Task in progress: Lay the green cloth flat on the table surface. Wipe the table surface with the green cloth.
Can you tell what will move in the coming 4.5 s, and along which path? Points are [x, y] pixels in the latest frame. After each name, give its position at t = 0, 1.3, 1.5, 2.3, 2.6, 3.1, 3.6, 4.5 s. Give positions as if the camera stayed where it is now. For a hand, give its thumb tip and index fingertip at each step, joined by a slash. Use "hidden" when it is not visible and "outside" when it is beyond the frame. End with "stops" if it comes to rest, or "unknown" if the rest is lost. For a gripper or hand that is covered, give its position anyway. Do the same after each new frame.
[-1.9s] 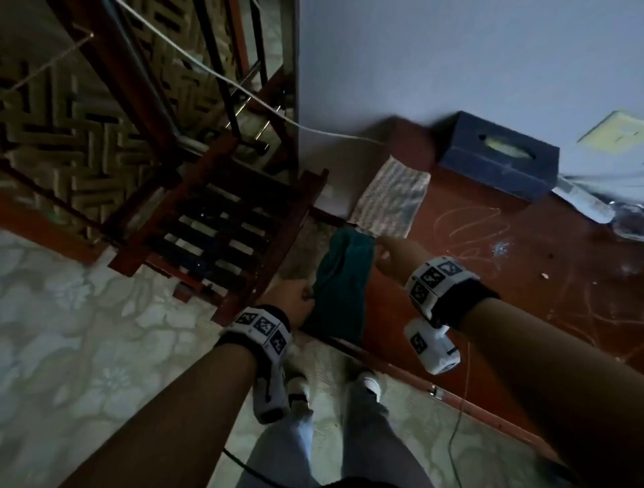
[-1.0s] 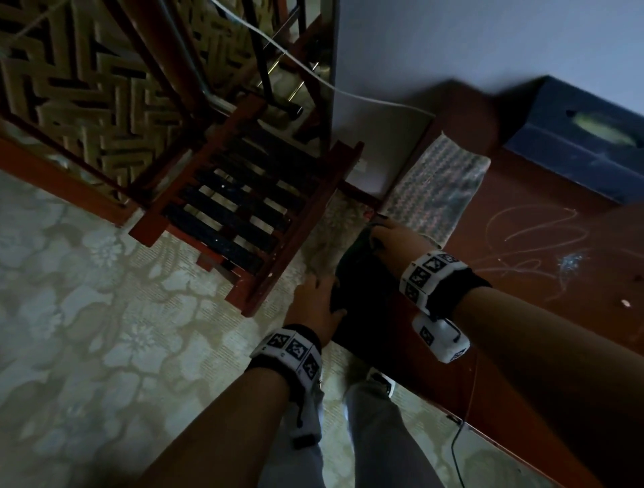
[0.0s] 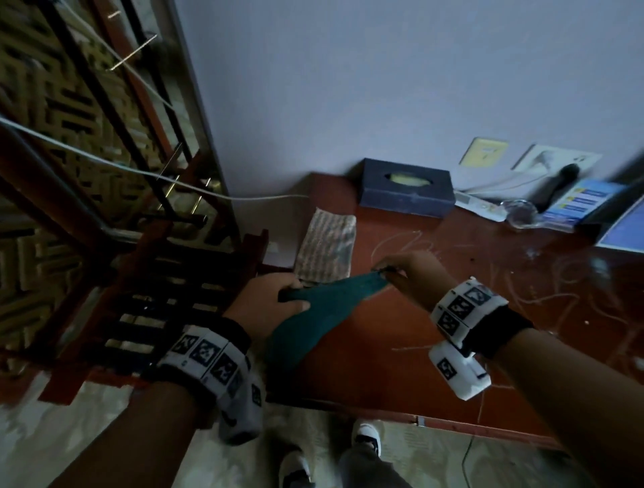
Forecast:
green cloth: [320, 312] [422, 209] [416, 226] [405, 246] [403, 245] [399, 237] [402, 245] [396, 238]
left hand: [306, 303]/[300, 301] [383, 195]/[385, 195] [384, 220]/[379, 218] [369, 297]/[371, 291] [360, 324]/[356, 292] [370, 341]/[356, 297] stops
right hand: [384, 273]/[371, 268] [469, 205]/[462, 205] [460, 226]/[453, 227] [427, 262]/[426, 249] [394, 250]/[396, 231] [378, 241]/[387, 223] [374, 263]/[384, 242] [369, 241]/[383, 222]

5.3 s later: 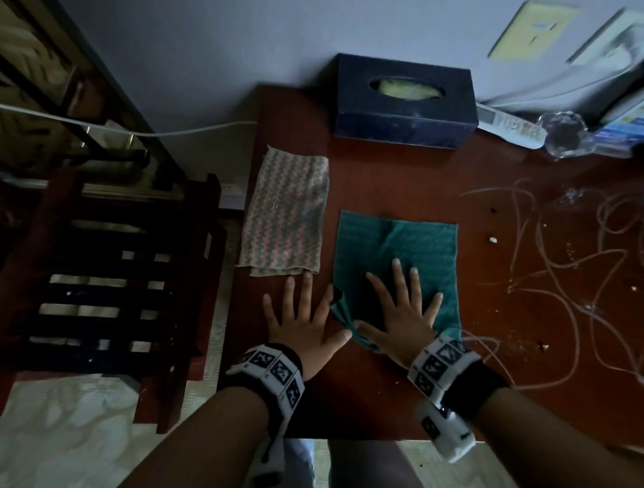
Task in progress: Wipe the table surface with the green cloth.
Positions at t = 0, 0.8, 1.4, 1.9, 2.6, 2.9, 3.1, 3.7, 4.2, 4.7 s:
green cloth: [396, 277] [394, 264] [401, 319] [403, 330] [424, 347] [438, 362] [439, 362] [463, 366] [486, 361] [479, 351]
left hand: [351, 333]/[332, 287] [348, 332]/[331, 288] [346, 327]/[328, 283] [338, 339]/[315, 298] [338, 338]/[315, 296] [339, 340]/[317, 297] [340, 338]/[317, 297] [384, 294]/[370, 264] [406, 295]/[390, 256] [403, 291]/[390, 255]
right hand: [354, 321]/[367, 270] [332, 270]/[353, 227] [347, 359]/[350, 301] [345, 355]/[361, 303] [389, 417]/[380, 363] [406, 404]/[401, 351] [401, 371]/[416, 331] [431, 399]/[426, 347] [462, 399]/[452, 351] [427, 378]/[422, 336]

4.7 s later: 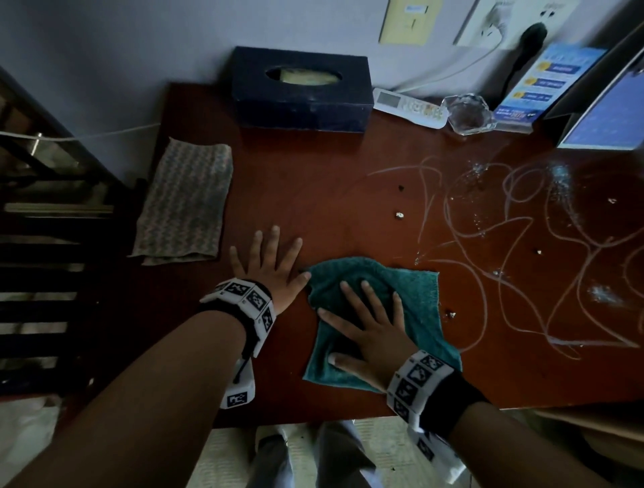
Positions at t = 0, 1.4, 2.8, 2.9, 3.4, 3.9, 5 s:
green cloth: [378, 322] [361, 246] [376, 177] [385, 174] [405, 172] [416, 172] [421, 245]
left hand: [308, 270]/[297, 237] [307, 261]/[295, 234] [334, 258]/[308, 223] stops
right hand: [329, 356]/[320, 311] [299, 248]/[306, 209] [342, 183]/[352, 145] [349, 177]/[364, 142] [376, 192]/[376, 155] [376, 187]/[390, 155] [372, 262]/[398, 220]

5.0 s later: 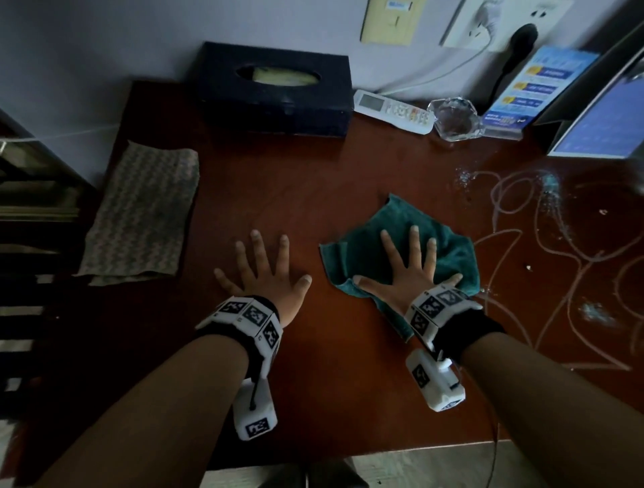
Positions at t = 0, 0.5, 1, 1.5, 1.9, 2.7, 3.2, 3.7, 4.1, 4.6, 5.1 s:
green cloth: [402, 262] [409, 296] [414, 316] [415, 312] [430, 347] [438, 378] [459, 387] [480, 396] [484, 398] [519, 390] [524, 384]
left hand: [311, 272]/[283, 234] [308, 269]/[282, 234] [341, 243]/[326, 210] [343, 243]/[327, 209] [346, 238]/[325, 207] [383, 250]/[352, 214] [381, 251]/[351, 211] [381, 249]/[350, 213] [410, 252]/[391, 217] [424, 260]/[399, 224] [426, 258]/[399, 223]
right hand: [350, 280]/[379, 233] [355, 323]/[385, 267] [365, 322]/[388, 268] [365, 328]/[385, 268] [372, 367]/[393, 303] [374, 397]/[391, 338] [400, 432]/[398, 358] [436, 420]/[435, 359] [438, 405]/[443, 358] [478, 380]/[492, 334] [480, 422]/[458, 365]

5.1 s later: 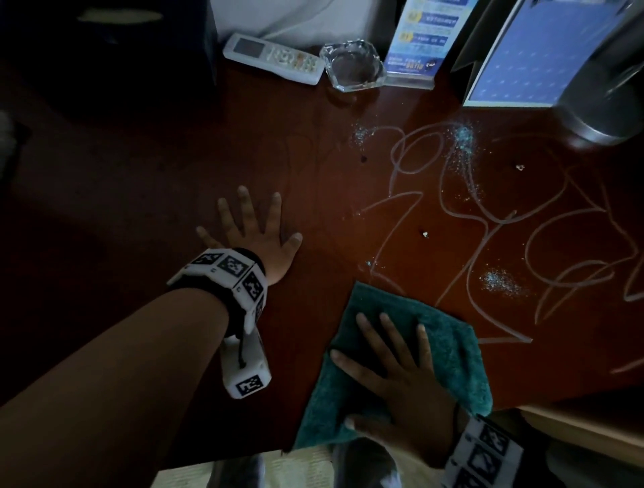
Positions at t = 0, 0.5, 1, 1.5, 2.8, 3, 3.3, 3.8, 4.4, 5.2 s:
green cloth: [397, 367] [356, 341] [347, 304] [334, 255] [328, 170] [330, 165] [348, 152] [392, 155] [400, 188] [388, 244]
left hand: [302, 229]/[273, 190] [301, 227]/[273, 191] [312, 224]/[275, 190] [285, 227]/[257, 192] [311, 295]/[265, 199] stops
right hand: [341, 414]/[333, 349] [306, 355]/[296, 298] [299, 321]/[288, 259] [281, 260]/[276, 201] [320, 195]/[291, 147] [320, 189]/[300, 142] [334, 170]/[330, 125] [359, 174]/[379, 131] [358, 213]/[389, 166] [365, 235]/[378, 190]

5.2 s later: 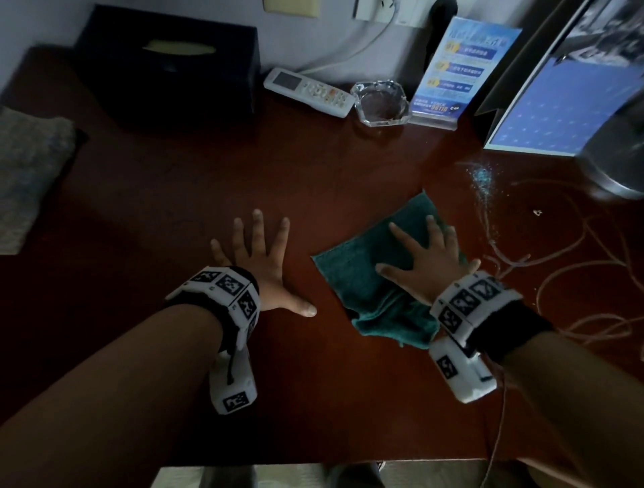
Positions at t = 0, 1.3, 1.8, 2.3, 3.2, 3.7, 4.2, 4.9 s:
green cloth: [397, 274] [416, 403] [409, 416] [429, 428] [461, 407] [491, 389] [488, 362] [483, 305]
left hand: [316, 316]/[287, 219] [411, 285]/[387, 239] [415, 291]/[389, 240] [416, 290]/[388, 239] [416, 290]/[389, 239] [416, 291]/[389, 239] [425, 288]/[389, 237] [430, 330]/[390, 238]
right hand: [376, 263]/[392, 221] [366, 433]/[393, 346] [373, 441]/[385, 386] [397, 438]/[419, 382] [431, 394]/[443, 361] [461, 377]/[461, 334] [452, 343]/[455, 299] [444, 276]/[451, 239]

